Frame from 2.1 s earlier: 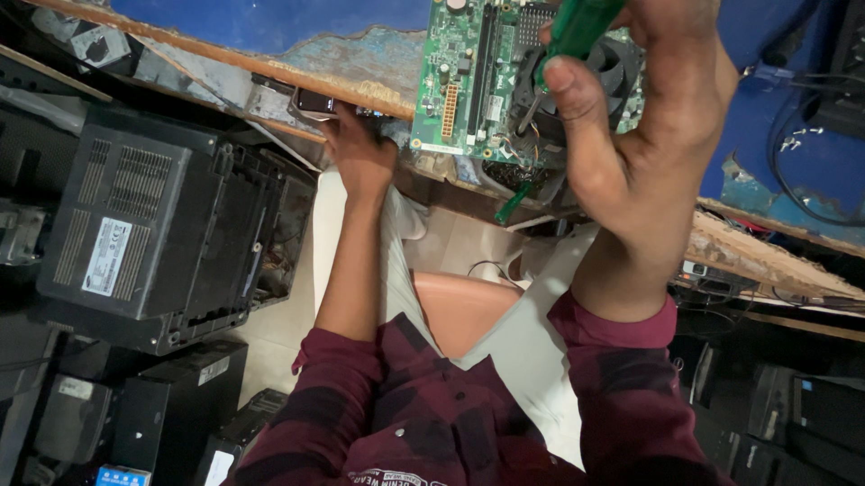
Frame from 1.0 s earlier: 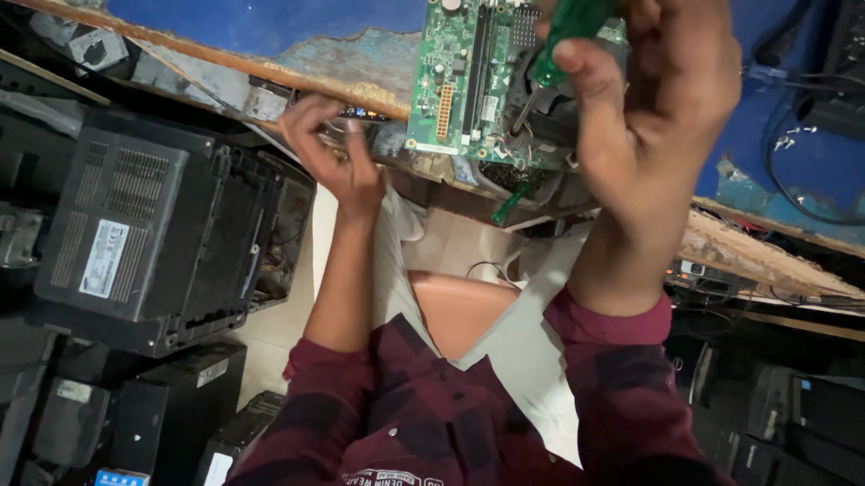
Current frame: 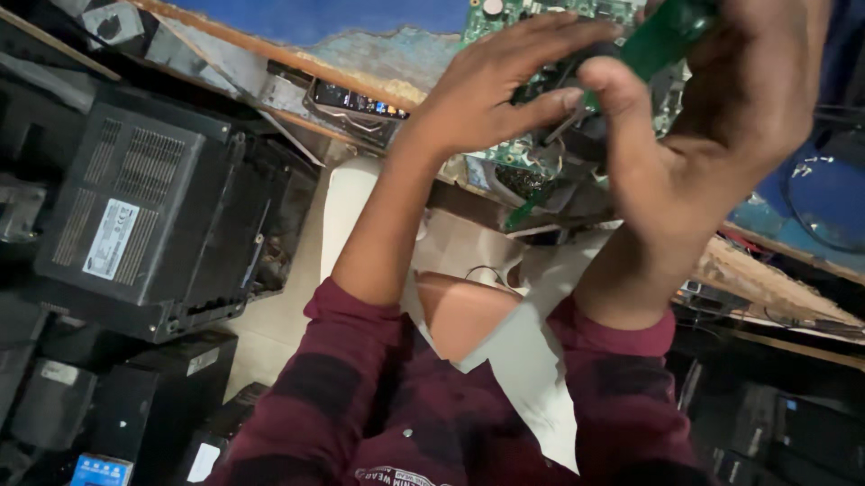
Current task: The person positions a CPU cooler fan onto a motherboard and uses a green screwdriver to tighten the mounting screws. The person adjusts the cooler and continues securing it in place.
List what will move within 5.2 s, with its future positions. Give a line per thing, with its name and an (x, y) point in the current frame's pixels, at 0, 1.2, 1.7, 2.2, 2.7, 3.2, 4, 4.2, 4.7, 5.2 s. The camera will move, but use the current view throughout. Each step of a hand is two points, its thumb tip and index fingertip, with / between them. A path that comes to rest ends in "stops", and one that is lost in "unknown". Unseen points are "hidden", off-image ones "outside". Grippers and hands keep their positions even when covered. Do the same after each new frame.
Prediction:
large green-handled screwdriver: (646, 51) (657, 104) (680, 95) (607, 59) (623, 63) (596, 68) (652, 140) (713, 115) (818, 135) (837, 154)
black CPU cooler fan: (581, 88) (566, 111) (635, 105) (579, 107) (575, 96) (573, 99) (587, 96) (584, 96) (592, 103) (603, 106)
left hand: (576, 109)/(603, 33) (553, 100)/(561, 51) (546, 107)/(554, 49) (556, 122)/(579, 44) (570, 123)/(593, 39) (563, 121)/(582, 40) (575, 130)/(596, 44) (573, 130)/(595, 43) (572, 134)/(594, 51) (572, 140)/(595, 53)
right hand: (600, 61)/outside (624, 79)/(675, 67) (639, 94)/(697, 49) (606, 66)/outside (616, 68)/outside (596, 87)/(630, 13) (682, 60)/(596, 18) (759, 161)/(727, 96) outside/(850, 114) outside

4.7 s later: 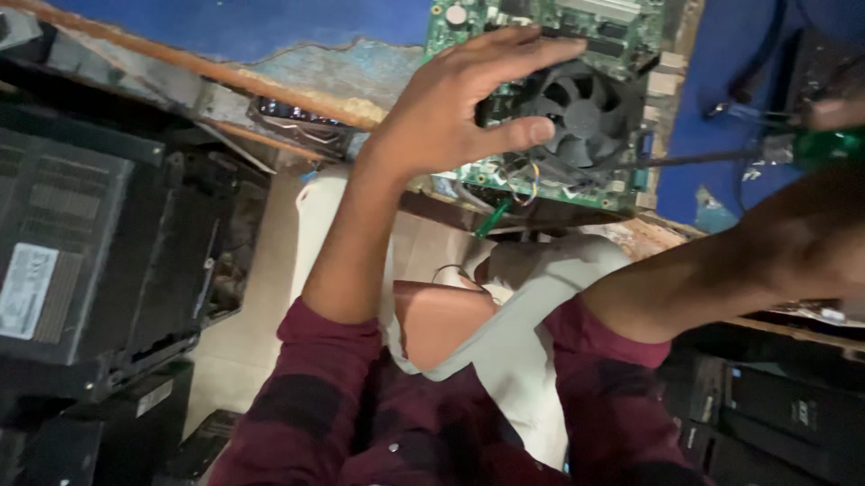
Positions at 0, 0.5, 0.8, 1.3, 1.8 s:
large green-handled screwdriver: (804, 149) (815, 162) (772, 136) hidden hidden
right hand: outside/(837, 127) outside/(850, 133) (801, 148)/(807, 90) unknown

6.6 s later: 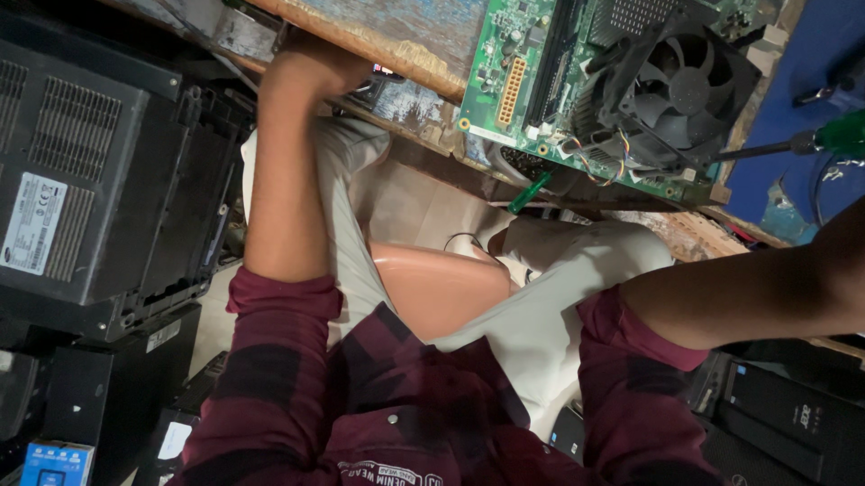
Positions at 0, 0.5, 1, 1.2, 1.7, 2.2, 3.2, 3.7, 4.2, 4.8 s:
large green-handled screwdriver: hidden hidden hidden hidden outside outside outside (836, 143) outside outside
black CPU cooler fan: (683, 90) (683, 90) (683, 90) (683, 90) (683, 90) (686, 110) stops
left hand: (375, 51)/(368, 29) (388, 60)/(390, 35) (462, 200)/(467, 201) (494, 243)/(501, 248) (669, 194)/(703, 99) (699, 183)/(730, 76) (685, 173)/(720, 83) (680, 171)/(714, 81) (685, 174)/(721, 85) (687, 174)/(729, 86)

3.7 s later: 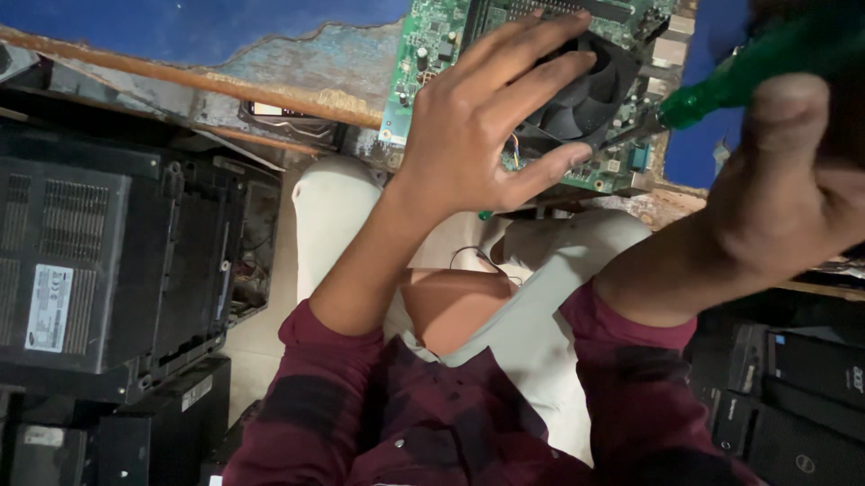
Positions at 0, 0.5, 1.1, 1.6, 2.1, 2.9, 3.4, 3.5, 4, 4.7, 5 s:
large green-handled screwdriver: (723, 88) (757, 99) (739, 101) (704, 122) (704, 113) (705, 115) (708, 112) (709, 115) (706, 109) (701, 123) (698, 104)
right hand: (761, 110)/(750, 92) (739, 107)/outside (709, 126)/(845, 37) (728, 129)/(768, 94) (727, 134)/(758, 97) (732, 136)/(752, 95) (746, 139)/(757, 97) (748, 139)/(759, 98) (749, 140)/(753, 98) (751, 138)/(740, 91) (753, 139)/(738, 91)

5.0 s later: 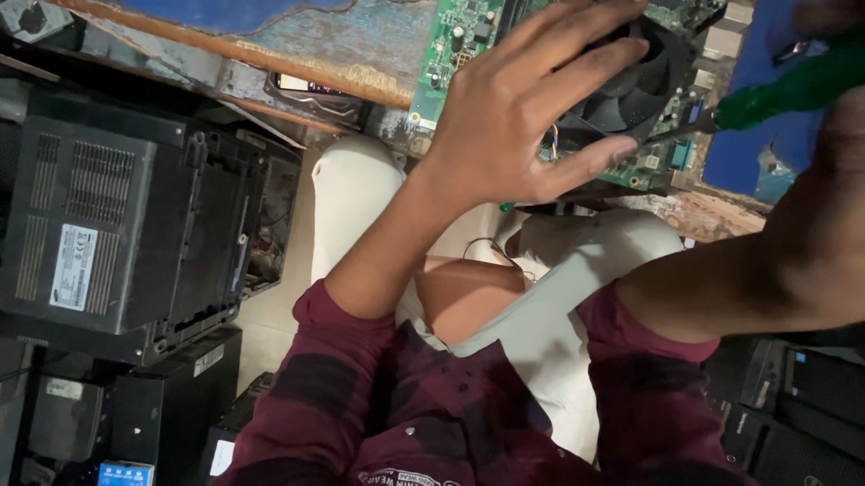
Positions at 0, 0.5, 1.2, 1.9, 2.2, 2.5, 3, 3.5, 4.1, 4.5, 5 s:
large green-handled screwdriver: (757, 105) (756, 121) (761, 111) (759, 120) (759, 120) (767, 120) (772, 107) (779, 99) (801, 88) (804, 98) (834, 95)
right hand: (818, 147)/(805, 93) (830, 149)/(805, 92) (826, 158)/(780, 109) (797, 160)/(774, 85) (783, 147)/(778, 71) (772, 140)/(735, 91) (763, 149)/(763, 89) (753, 128)/(757, 111) (758, 116)/outside (754, 117)/outside (763, 119)/outside

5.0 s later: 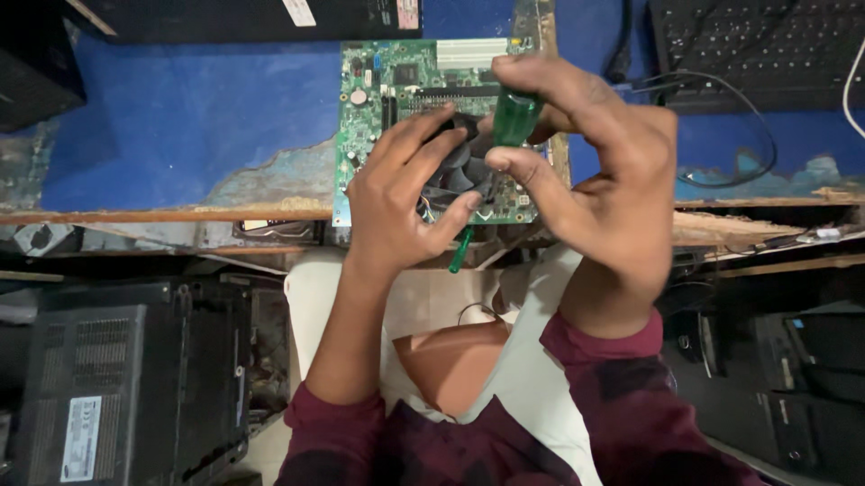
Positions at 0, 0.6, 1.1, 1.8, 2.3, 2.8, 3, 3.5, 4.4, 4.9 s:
large green-handled screwdriver: (512, 121) (622, 85) (637, 68) (631, 68) (598, 73) (497, 77) (472, 75) (476, 73) (470, 63) (485, 93)
green motherboard: (439, 108) (439, 108) (439, 108) (468, 162) (468, 177) (446, 163) stops
black CPU cooler fan: (456, 159) (458, 159) (449, 160) (434, 193) (421, 153) (411, 111) stops
left hand: (478, 192)/(458, 132) (478, 200)/(456, 139) (490, 196)/(407, 121) (438, 233)/(402, 152) (398, 190)/(369, 109) (383, 137)/(357, 91) stops
right hand: (493, 146)/(513, 76) (589, 110)/(712, 35) (596, 77)/(725, 11) (591, 85)/(717, 12) (559, 85)/(658, 19) (472, 94)/(523, 5) (458, 97)/(488, 7) (453, 98)/(474, 3) (449, 100)/(481, 4) (448, 106)/(472, 29)

